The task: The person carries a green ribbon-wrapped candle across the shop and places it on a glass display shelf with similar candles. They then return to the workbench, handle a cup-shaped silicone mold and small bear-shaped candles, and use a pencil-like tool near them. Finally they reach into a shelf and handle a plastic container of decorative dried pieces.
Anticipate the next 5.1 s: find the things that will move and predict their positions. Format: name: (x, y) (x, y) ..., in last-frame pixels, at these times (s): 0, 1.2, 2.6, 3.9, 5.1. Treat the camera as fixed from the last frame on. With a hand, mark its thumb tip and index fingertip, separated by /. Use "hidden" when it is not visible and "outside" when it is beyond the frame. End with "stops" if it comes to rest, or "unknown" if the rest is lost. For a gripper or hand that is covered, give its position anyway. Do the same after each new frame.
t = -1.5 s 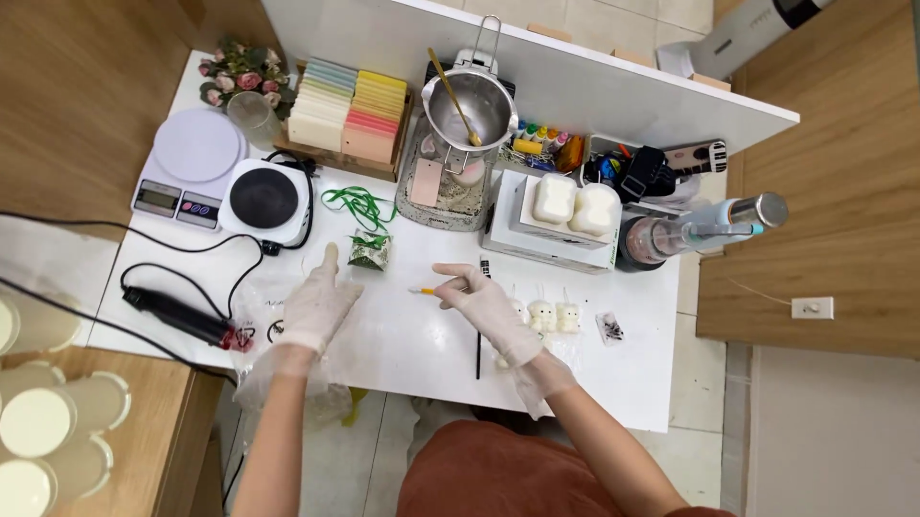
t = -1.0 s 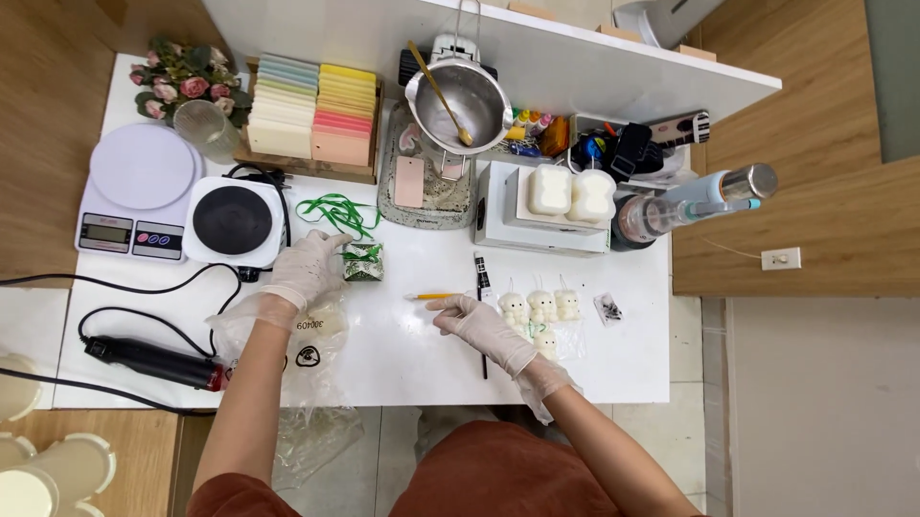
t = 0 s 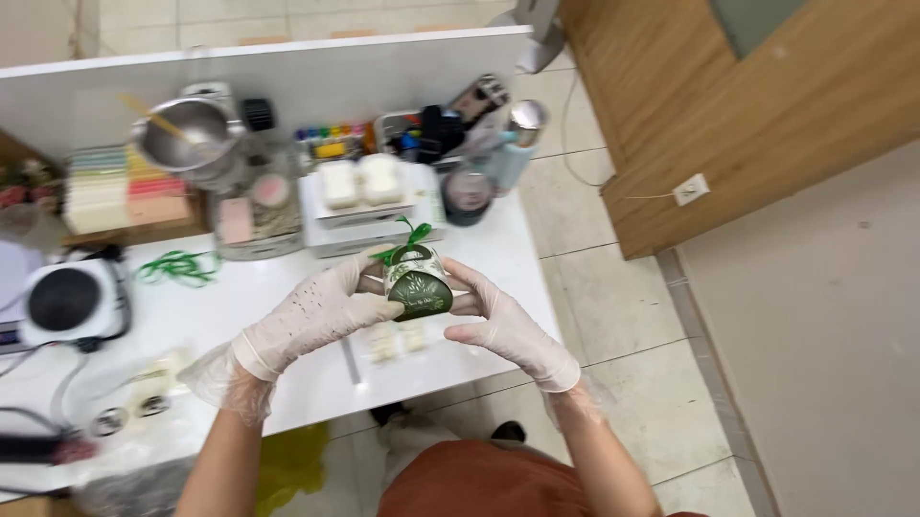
green gift box with ribbon bow: (417, 283) (772, 67) outside outside outside
left hand: (393, 308)/(399, 260) (756, 73)/(732, 60) outside outside outside
right hand: (444, 336)/(441, 263) (812, 65)/(801, 53) outside outside outside

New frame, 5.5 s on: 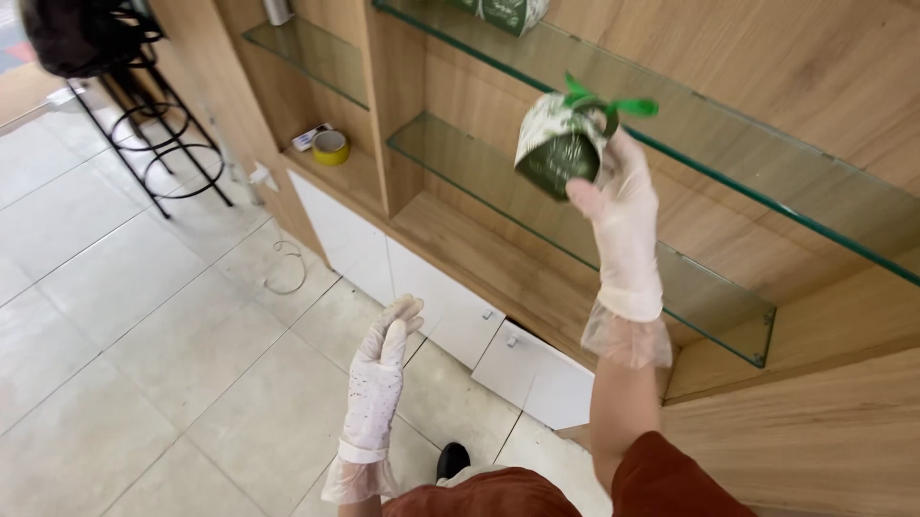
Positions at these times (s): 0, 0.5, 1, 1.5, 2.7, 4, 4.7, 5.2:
green gift box with ribbon bow: (562, 145) (594, 84) (592, 77) (588, 71) (404, 69) hidden hidden hidden
left hand: (399, 328)/(405, 303) (455, 197)/(474, 174) (475, 177)/(498, 155) (468, 178)/(489, 163) (97, 406)/(124, 372) outside outside outside
right hand: (573, 187)/(600, 123) (597, 98)/(652, 62) (585, 104)/(647, 64) (583, 104)/(644, 65) (420, 273)/(424, 265) outside outside outside

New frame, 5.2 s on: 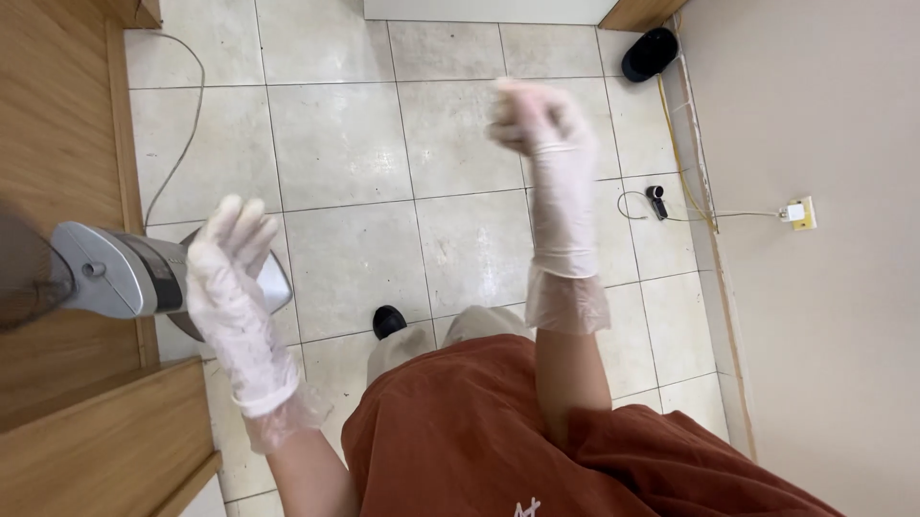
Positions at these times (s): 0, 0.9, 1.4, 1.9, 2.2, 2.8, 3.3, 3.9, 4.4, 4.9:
left hand: (198, 253)/(235, 206) outside outside outside outside outside outside outside outside outside
right hand: (515, 93)/(510, 99) outside outside outside outside outside outside outside outside outside

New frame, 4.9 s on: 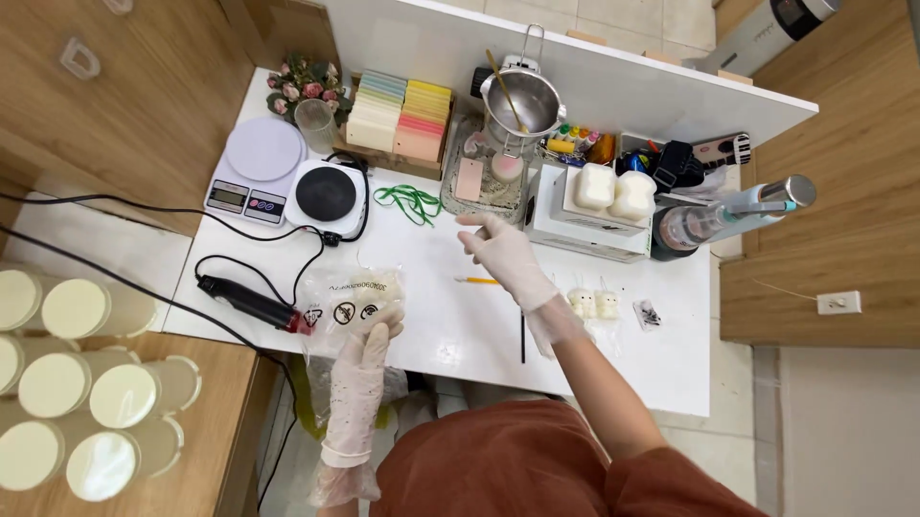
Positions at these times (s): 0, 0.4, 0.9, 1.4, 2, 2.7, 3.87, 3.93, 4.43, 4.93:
loose green ribbon: (410, 203) (410, 203) (397, 131) (422, 149) (423, 115) (425, 211) stops
left hand: (382, 328)/(390, 310) (374, 333)/(371, 315) (369, 284)/(371, 271) (381, 302)/(381, 287) (331, 343)/(336, 328) (296, 411)/(300, 393) outside outside (234, 505)/(228, 485) (127, 488)/(117, 466)
right hand: (465, 232)/(463, 219) (408, 204)/(418, 185) (414, 130)/(408, 112) (426, 131)/(422, 122) (433, 93)/(429, 91) (397, 213)/(400, 196) (331, 341)/(320, 331) (324, 347)/(311, 338) outside unknown

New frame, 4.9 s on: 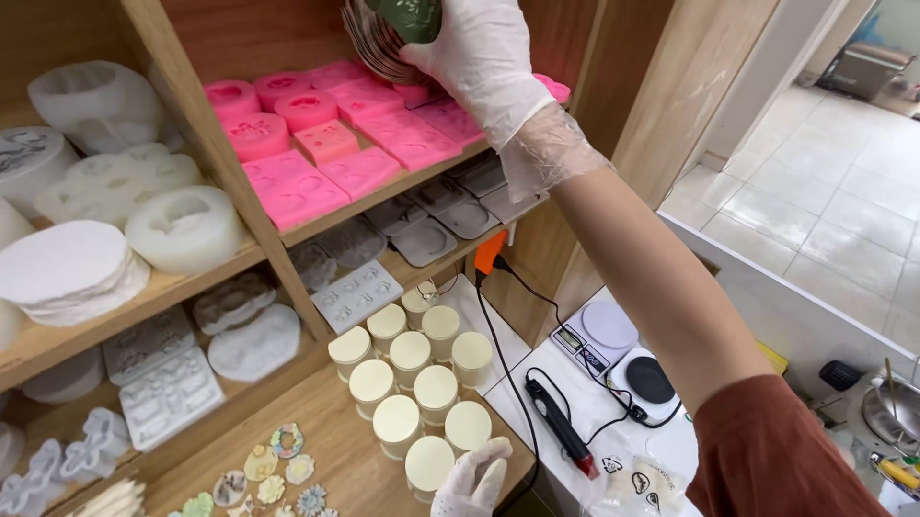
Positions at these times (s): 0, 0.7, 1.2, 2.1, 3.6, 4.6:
unfolded leaf-print paper box: hidden (629, 166) (615, 303) outside hidden hidden
left hand: (502, 464)/(501, 446) (498, 330)/(528, 282) (575, 310)/(598, 283) (680, 505)/(666, 494) (451, 134)/(420, 47) (448, 133)/(410, 53)

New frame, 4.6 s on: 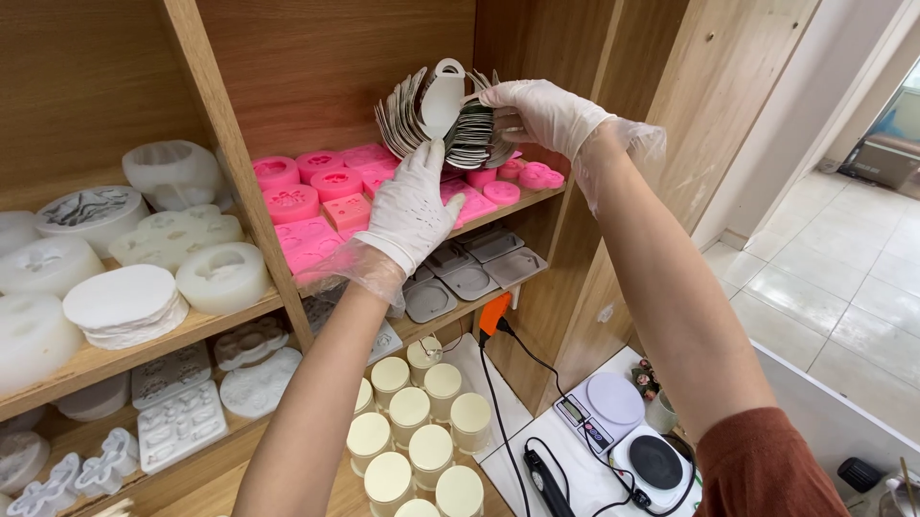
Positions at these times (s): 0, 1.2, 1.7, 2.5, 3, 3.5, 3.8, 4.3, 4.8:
unfolded leaf-print paper box: (454, 101) (604, 92) (755, 442) outside outside outside outside hidden hidden
left hand: (464, 200)/(436, 137) (519, 225)/(461, 144) (686, 400)/(694, 365) outside outside outside (552, 478)/(548, 430) (401, 235)/(349, 157) (407, 195)/(352, 126)
right hand: (483, 93)/(473, 104) (649, 135)/(637, 136) (773, 510)/(833, 494) outside outside outside outside/(759, 494) (467, 144)/(452, 107) (399, 102)/(402, 111)

